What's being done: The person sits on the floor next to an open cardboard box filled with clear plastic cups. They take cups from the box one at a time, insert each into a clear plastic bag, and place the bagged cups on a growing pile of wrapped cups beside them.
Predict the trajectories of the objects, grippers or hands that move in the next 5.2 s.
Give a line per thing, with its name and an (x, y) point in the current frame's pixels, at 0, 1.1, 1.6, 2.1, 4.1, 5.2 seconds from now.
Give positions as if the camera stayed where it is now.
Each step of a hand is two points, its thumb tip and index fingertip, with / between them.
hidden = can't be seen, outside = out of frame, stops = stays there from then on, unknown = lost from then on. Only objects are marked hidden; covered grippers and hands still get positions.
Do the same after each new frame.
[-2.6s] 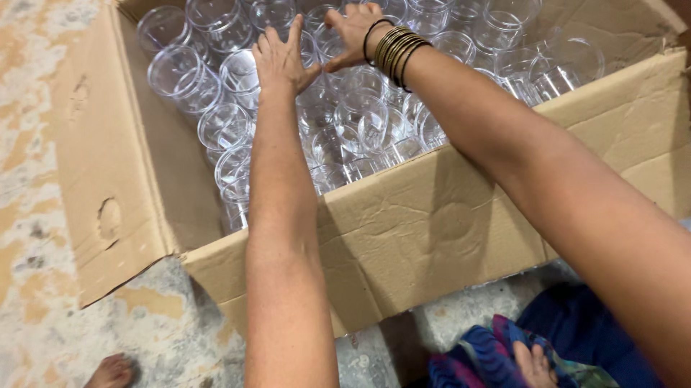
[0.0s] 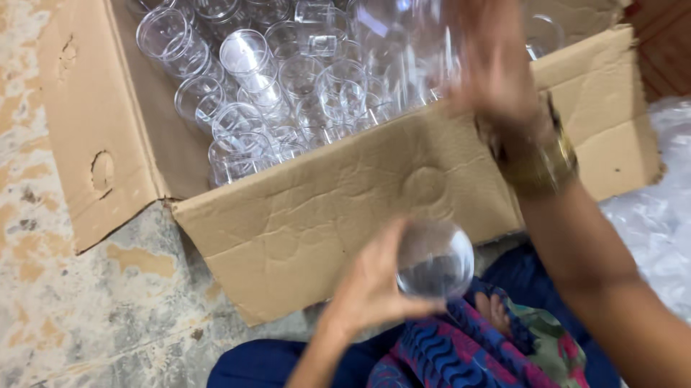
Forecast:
clear plastic cup: (434, 261) (420, 284) stops
clear plastic cup: (402, 48) (427, 274) (427, 274) (427, 274) (427, 274) (425, 280)
clear plastic cup: hidden hidden hidden (254, 33) (381, 192) (455, 301)
clear plastic cup: hidden hidden hidden (336, 19) (459, 44) (486, 254)
left hand: (439, 303)/(412, 214) (287, 69)/(274, 60) (281, 71)/(250, 28) (280, 46)/(239, 1) (402, 221)/(352, 151) (382, 245)/(393, 234)
right hand: (443, 141)/(448, 52) (410, 148)/(421, 136) unknown

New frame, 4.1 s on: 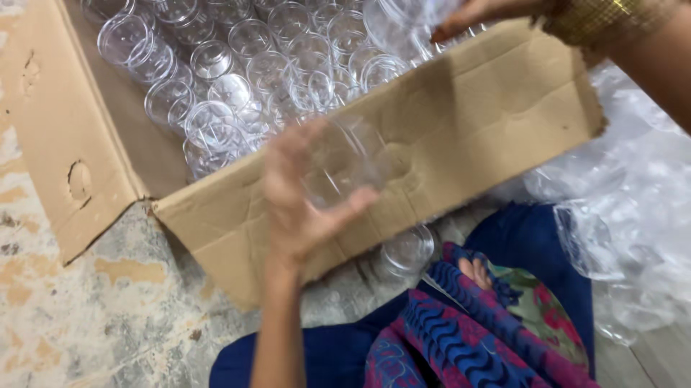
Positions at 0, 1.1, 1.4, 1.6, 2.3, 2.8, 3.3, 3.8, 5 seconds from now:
clear plastic cup: (408, 248) (410, 254) (410, 256) (412, 258) (423, 268) stops
clear plastic cup: (343, 162) (423, 256) (441, 278) stops
clear plastic cup: (405, 22) (451, 213) (465, 271) (481, 280) (455, 289) stops
bundle of plastic bags: hidden hidden hidden hidden hidden hidden (622, 276) (395, 372) outside
left hand: (371, 192)/(316, 130) (366, 228)/(377, 217) (383, 247)/(388, 231) (421, 283)/(383, 252) (370, 327)/(368, 302) (386, 334)/(382, 308) (403, 366)/(409, 342) (370, 366)/(363, 342) outside
right hand: (470, 62)/(445, 18) (444, 279)/(429, 204) (456, 302)/(445, 226) (446, 301)/(445, 226) (611, 301)/(599, 299) (543, 292)/(546, 254) (680, 340)/(658, 274) outside/(420, 339) outside

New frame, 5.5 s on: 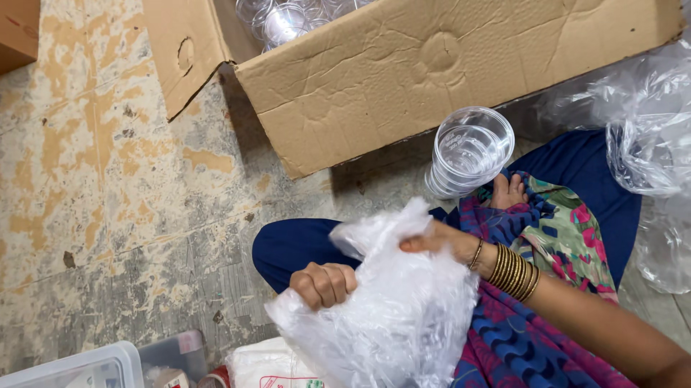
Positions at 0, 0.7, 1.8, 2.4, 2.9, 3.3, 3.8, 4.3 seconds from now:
bundle of plastic bags: (378, 307) (411, 262) (401, 251) (367, 240) (358, 273) (392, 267) (349, 262) (352, 264)
left hand: (279, 310)/(316, 313) (409, 248)/(398, 220) (373, 216)/(378, 204) (341, 216)/(329, 203) (280, 235)/(307, 226) (372, 229)/(371, 209) (311, 231)/(299, 216) (335, 238)/(313, 212)
right hand: (406, 246)/(392, 237) (407, 225)/(404, 188) (394, 242)/(392, 203) (412, 282)/(394, 255) (421, 216)/(407, 216) (420, 214)/(405, 214) (391, 188)/(388, 160) (339, 229)/(338, 207)

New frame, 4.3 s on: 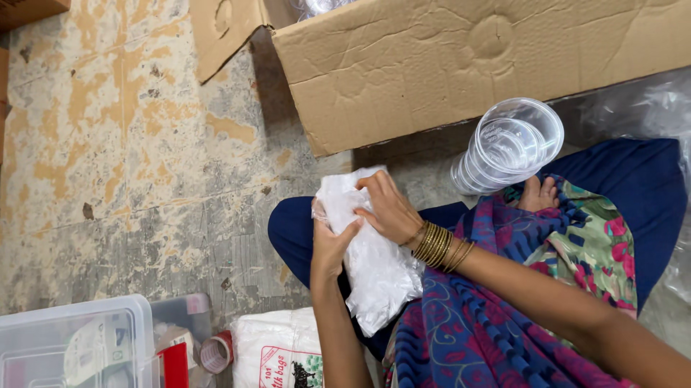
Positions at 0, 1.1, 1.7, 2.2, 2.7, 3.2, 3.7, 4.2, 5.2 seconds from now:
bundle of plastic bags: (367, 248) (450, 234) (472, 230) (478, 235) (480, 234) (477, 237) (483, 234) (482, 249) (462, 239)
clear plastic bag: hidden hidden hidden hidden hidden hidden hidden (503, 253) (479, 254)
left hand: (353, 220)/(333, 192) (442, 204)/(441, 195) (454, 202)/(447, 183) (466, 203)/(458, 188) (468, 193)/(461, 190) (474, 197)/(462, 191) (480, 194)/(473, 188) (482, 216)/(489, 205) (480, 192)/(476, 187)
right hand: (358, 211)/(360, 189) (459, 221)/(464, 193) (508, 202)/(511, 187) (516, 190)/(510, 190) (515, 195)/(507, 193) (508, 199)/(501, 192) (513, 194)/(504, 184) (555, 172)/(537, 177) (516, 190)/(512, 176)

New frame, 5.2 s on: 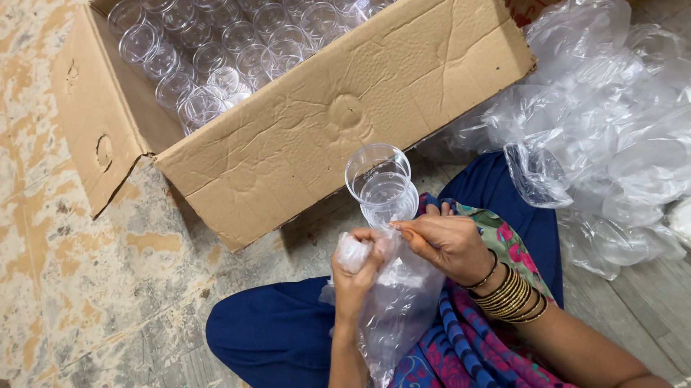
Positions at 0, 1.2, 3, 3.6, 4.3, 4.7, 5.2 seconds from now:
clear plastic cup: (378, 176) (378, 176) (540, 159) (580, 115) hidden hidden hidden
bundle of plastic bags: (383, 291) (374, 282) (388, 242) (392, 280) (397, 282) (372, 284) (330, 256)
clear plastic bag: (399, 302) (419, 281) (540, 154) (579, 115) (586, 125) stops
clear plastic bag: hidden hidden hidden hidden (413, 275) (431, 269) (415, 245)
left hand: (383, 243)/(381, 238) (387, 261)/(387, 250) (358, 203)/(362, 207) (362, 231)/(350, 227) (377, 260)/(378, 255) (396, 263)/(391, 248) (391, 203)/(372, 191)
right hand: (408, 234)/(400, 222) (460, 196)/(445, 201) (610, 123)/(609, 127) (539, 121)/(561, 99) (411, 226)/(404, 228) (467, 222)/(447, 196) (425, 213)/(419, 201)

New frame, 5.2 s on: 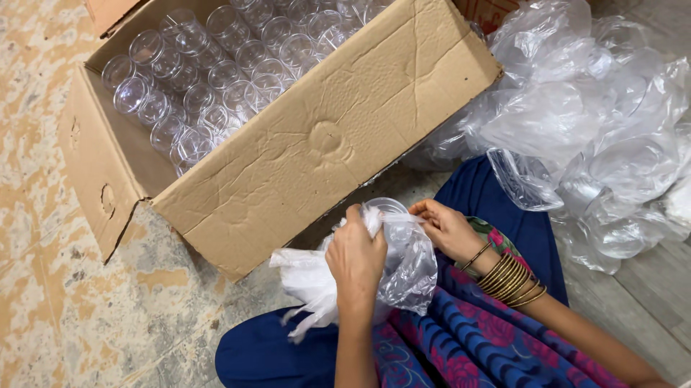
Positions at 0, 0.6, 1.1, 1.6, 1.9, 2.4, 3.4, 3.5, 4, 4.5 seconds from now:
clear plastic cup: (385, 221) (409, 278) (477, 226) (552, 109) hidden hidden hidden hidden hidden hidden
bundle of plastic bags: (324, 278) (352, 278) (388, 288) (381, 289) (365, 292) (368, 284) (379, 301) stops
clear plastic bag: (405, 259) (409, 278) (481, 215) (552, 109) (547, 115) hidden hidden hidden hidden hidden
clear plastic bag: hidden hidden hidden hidden hidden (387, 274) (407, 302) stops
left hand: (378, 220)/(359, 209) (376, 235)/(376, 230) (363, 245)/(369, 250) (358, 248)/(355, 240) (362, 239)/(349, 249) (356, 246)/(348, 253) (364, 250)/(367, 253) (366, 251)/(365, 259) (371, 251)/(372, 256) (372, 250)/(375, 256)
right hand: (417, 224)/(410, 213) (426, 240)/(415, 222) (535, 155)/(515, 161) (529, 106)/(582, 75) (407, 341)/(392, 280) (383, 282)/(385, 233) (391, 248)/(389, 247) (391, 247)/(389, 246) (388, 255)/(390, 255) (387, 256)/(391, 255)

